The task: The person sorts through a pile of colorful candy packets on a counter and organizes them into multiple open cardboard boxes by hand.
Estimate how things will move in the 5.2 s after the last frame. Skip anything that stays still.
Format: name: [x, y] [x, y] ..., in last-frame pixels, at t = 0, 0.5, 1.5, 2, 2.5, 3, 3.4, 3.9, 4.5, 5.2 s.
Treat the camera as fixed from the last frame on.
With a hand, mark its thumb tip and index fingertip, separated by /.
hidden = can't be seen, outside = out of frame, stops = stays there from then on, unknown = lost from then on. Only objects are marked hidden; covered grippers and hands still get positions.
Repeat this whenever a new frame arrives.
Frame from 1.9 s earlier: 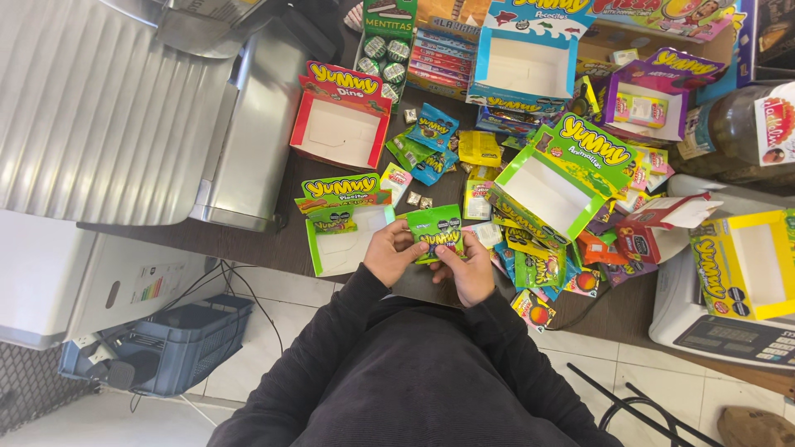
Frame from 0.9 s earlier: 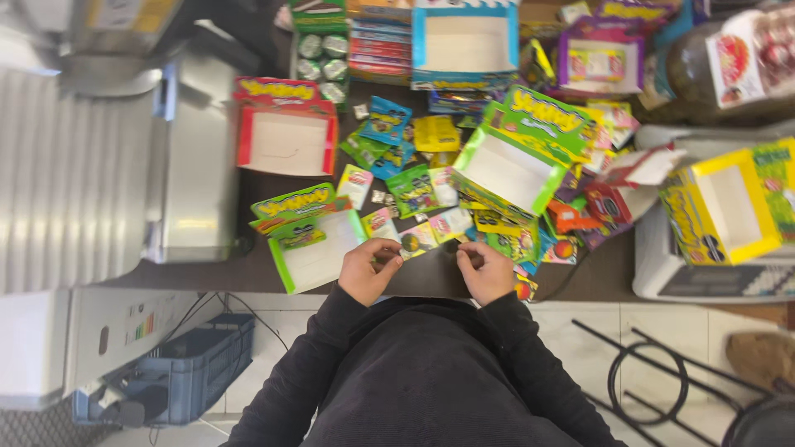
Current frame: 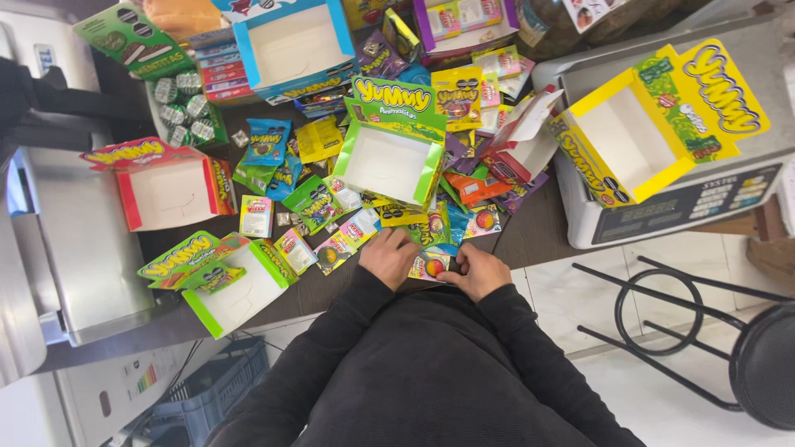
green Yummy candy packet: [430, 227] [390, 249] [282, 277] [253, 260] [242, 264] stops
green Yummy Animalitos box: [390, 151] [390, 151] [390, 151] [390, 151] [390, 151] [390, 151] [390, 151] [391, 150] [323, 157] [146, 176]
small jelly pizza candy packet: [430, 266] [423, 264] [423, 264] [423, 264] [423, 264] [423, 264] [406, 265] [409, 275] [406, 266] [406, 266]
left hand: [419, 252]/[414, 251] [364, 255]/[367, 257] [275, 296]/[253, 285] [240, 277]/[230, 269] [229, 286]/[214, 276] [254, 304]/[246, 293] [325, 272]/[322, 263] [347, 200]/[343, 165] [298, 216]/[288, 212] [112, 247]/[115, 237]
right hand: [440, 279]/[460, 266] [426, 249]/[422, 246] [303, 292]/[295, 276] [264, 285]/[264, 268] [263, 284]/[262, 268] [296, 284]/[292, 277] [387, 305]/[396, 291] [415, 290]/[407, 276] [423, 254]/[415, 246] [400, 259]/[396, 250]

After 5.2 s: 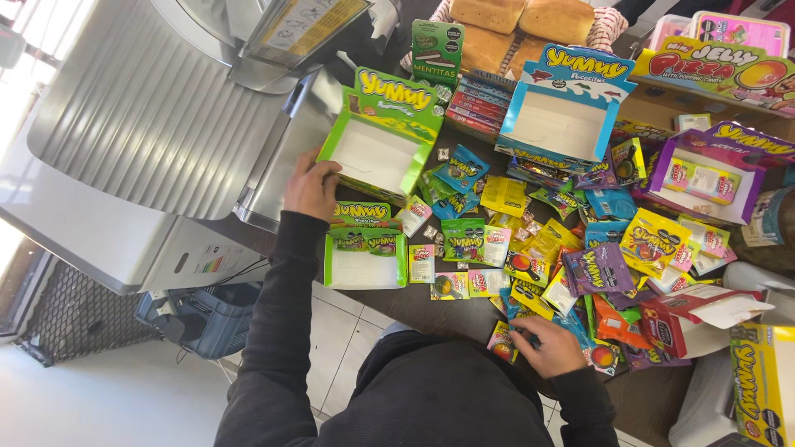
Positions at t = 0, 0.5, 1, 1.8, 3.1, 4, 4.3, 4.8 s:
green Yummy candy packet: [435, 186] [435, 186] [435, 186] [465, 205] [438, 283] [365, 289] [359, 279] [359, 246]
left hand: [332, 177]/[338, 172] [321, 172]/[322, 153] [459, 253]/[462, 249] [471, 219]/[461, 204] [442, 300]/[436, 276] [359, 297]/[359, 284] [339, 293]/[334, 265] [328, 269]/[321, 249]
right hand: [513, 335]/[511, 325] [514, 336]/[512, 326] [519, 331]/[515, 323] [530, 320]/[525, 309] [441, 292]/[450, 281] [353, 301]/[362, 289] [350, 287]/[356, 268] [348, 255]/[360, 244]

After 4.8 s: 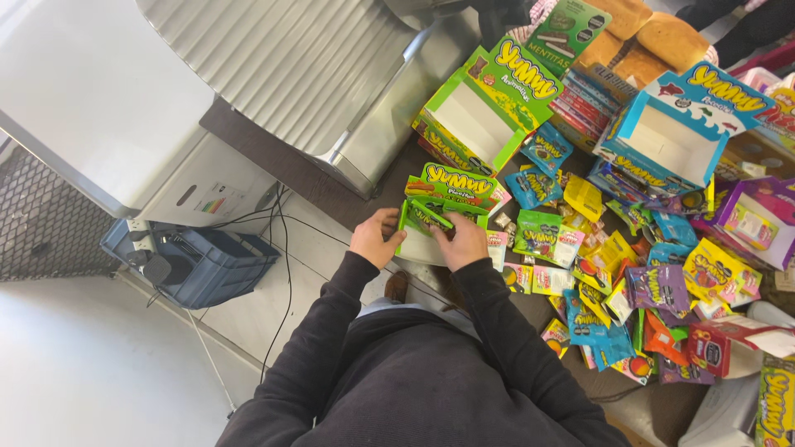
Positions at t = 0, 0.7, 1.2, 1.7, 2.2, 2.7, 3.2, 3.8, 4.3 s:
small jelly pizza candy packet: [556, 338] [556, 338] [556, 338] [556, 338] [556, 338] [551, 339] [532, 323] stops
left hand: [405, 235]/[397, 213] [403, 233]/[399, 213] [403, 232]/[400, 212] [411, 228]/[400, 218] [522, 288]/[520, 276] [555, 313]/[563, 308] [580, 309]/[590, 304] [591, 310]/[587, 308] [618, 254]/[624, 249]
right hand: [432, 226]/[441, 217] [431, 241]/[436, 245] [425, 248]/[421, 243] [483, 269]/[476, 265] [540, 335]/[540, 329] [551, 365]/[554, 355] [595, 363]/[594, 356] [648, 364]/[653, 362] [677, 344]/[682, 342]

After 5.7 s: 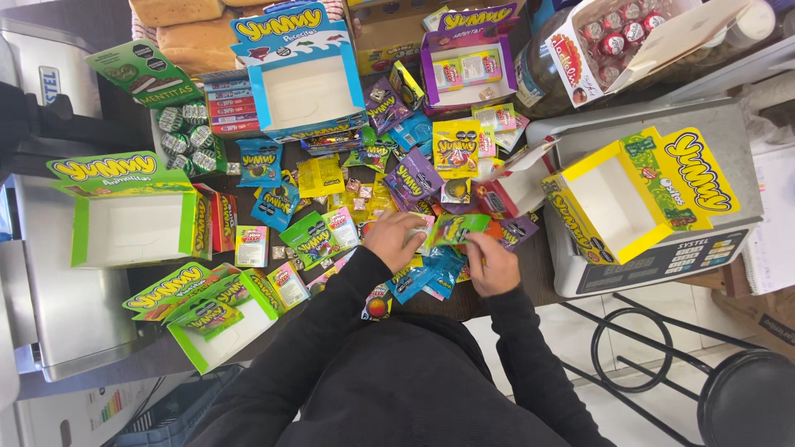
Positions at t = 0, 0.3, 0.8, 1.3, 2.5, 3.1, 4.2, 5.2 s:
green Yummy candy packet: [457, 230] [448, 254] [379, 240] [370, 228] [362, 228] stops
green Yummy candy packet: hidden hidden hidden [447, 251] [346, 283] [238, 314] [231, 300] [232, 297]
left hand: [421, 234]/[425, 227] [429, 262]/[427, 222] [368, 249]/[356, 224] [384, 256]/[381, 243] [343, 302]/[327, 277] [216, 329]/[202, 318] [211, 324]/[198, 323] [289, 338]/[284, 332]
right hand: [471, 242]/[465, 237] [466, 273]/[462, 264] [455, 261]/[465, 257] [448, 258]/[450, 261] [345, 301]/[352, 284] [249, 325]/[246, 307] [248, 310]/[249, 293] [311, 355]/[307, 345]

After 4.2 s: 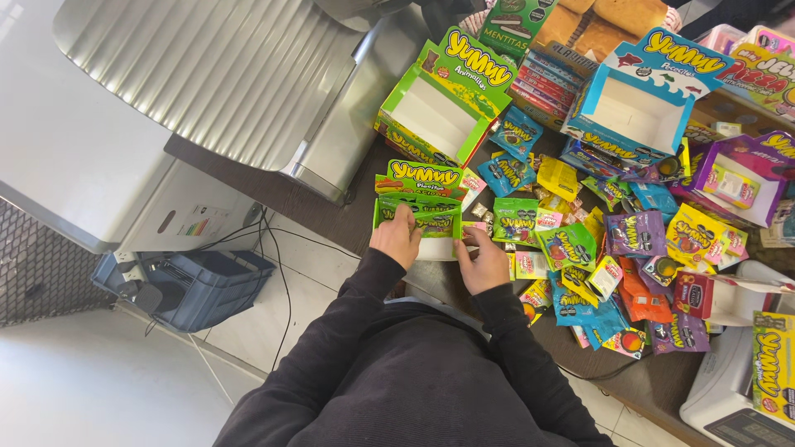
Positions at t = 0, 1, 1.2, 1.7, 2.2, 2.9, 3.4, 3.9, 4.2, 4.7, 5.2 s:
green Yummy candy packet: hidden hidden hidden hidden hidden [712, 328] [677, 323] [705, 341] [667, 323] [580, 297] [455, 279]
purple Yummy candy packet: [678, 334] [678, 334] [678, 334] [678, 334] [682, 337] [635, 333] [624, 300] [631, 314] [628, 313] stops
left hand: [417, 232]/[410, 224] [475, 288]/[474, 281] [508, 311]/[513, 301] [600, 340]/[620, 322] [632, 345]/[675, 309] [639, 332]/[661, 330] [640, 297]/[649, 284] [667, 318]/[655, 305] [658, 319]/[649, 278] [575, 296]/[570, 283] [447, 273]/[440, 265]
right hand: [459, 243]/[465, 231] [481, 314]/[479, 304] [509, 339]/[503, 333] [617, 367]/[614, 358] [694, 343]/[707, 347] [661, 359]/[667, 351] [660, 331]/[680, 330] [696, 360]/[705, 353] [684, 355]/[690, 351] [584, 313]/[607, 289] [458, 298]/[466, 284]

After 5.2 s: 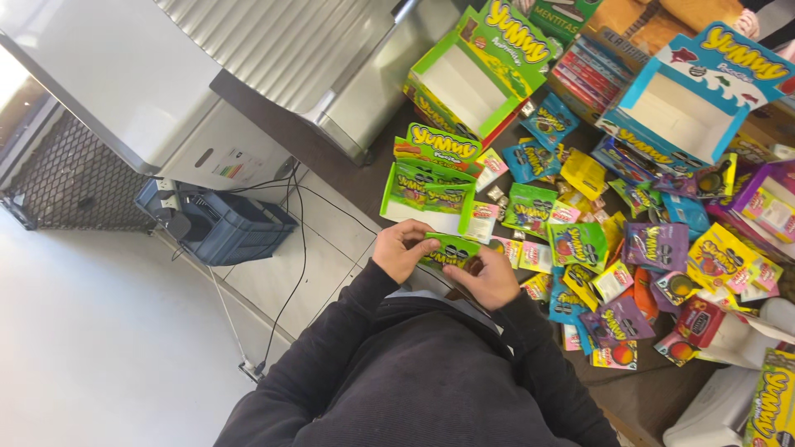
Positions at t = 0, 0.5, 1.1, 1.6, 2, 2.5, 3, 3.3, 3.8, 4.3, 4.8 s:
green Yummy candy packet: [450, 252] [415, 201] [414, 195] [407, 196] [414, 192] [414, 192] [414, 192] [414, 192] [414, 192] hidden hidden
small red and white cardboard box: [727, 333] [727, 333] [727, 333] [727, 333] [727, 333] [727, 333] [727, 333] [727, 333] [712, 322] [683, 353] [672, 355]
yellow Yummy candy packet: [720, 258] [720, 258] [720, 258] [720, 258] [720, 258] [720, 258] [720, 258] [720, 258] [728, 259] [710, 239] [693, 232]
left hand: [440, 242]/[435, 233] [388, 201]/[382, 179] [390, 201]/[388, 181] [397, 200]/[395, 179] [478, 231]/[482, 217] [581, 289]/[593, 279] [633, 279]/[635, 269] [650, 260]/[652, 250] [728, 289]/[788, 270] [713, 293]/[720, 270] [710, 280]/[728, 283]
right hand: [447, 270]/[459, 258] [422, 205]/[425, 197] [416, 196]/[436, 188] [441, 222]/[459, 222] [500, 267]/[516, 273] [585, 324]/[591, 335] [662, 353]/[659, 361] [707, 339]/[725, 348] [702, 347]/[712, 341] [692, 382]/[698, 375] [684, 385]/[690, 377]

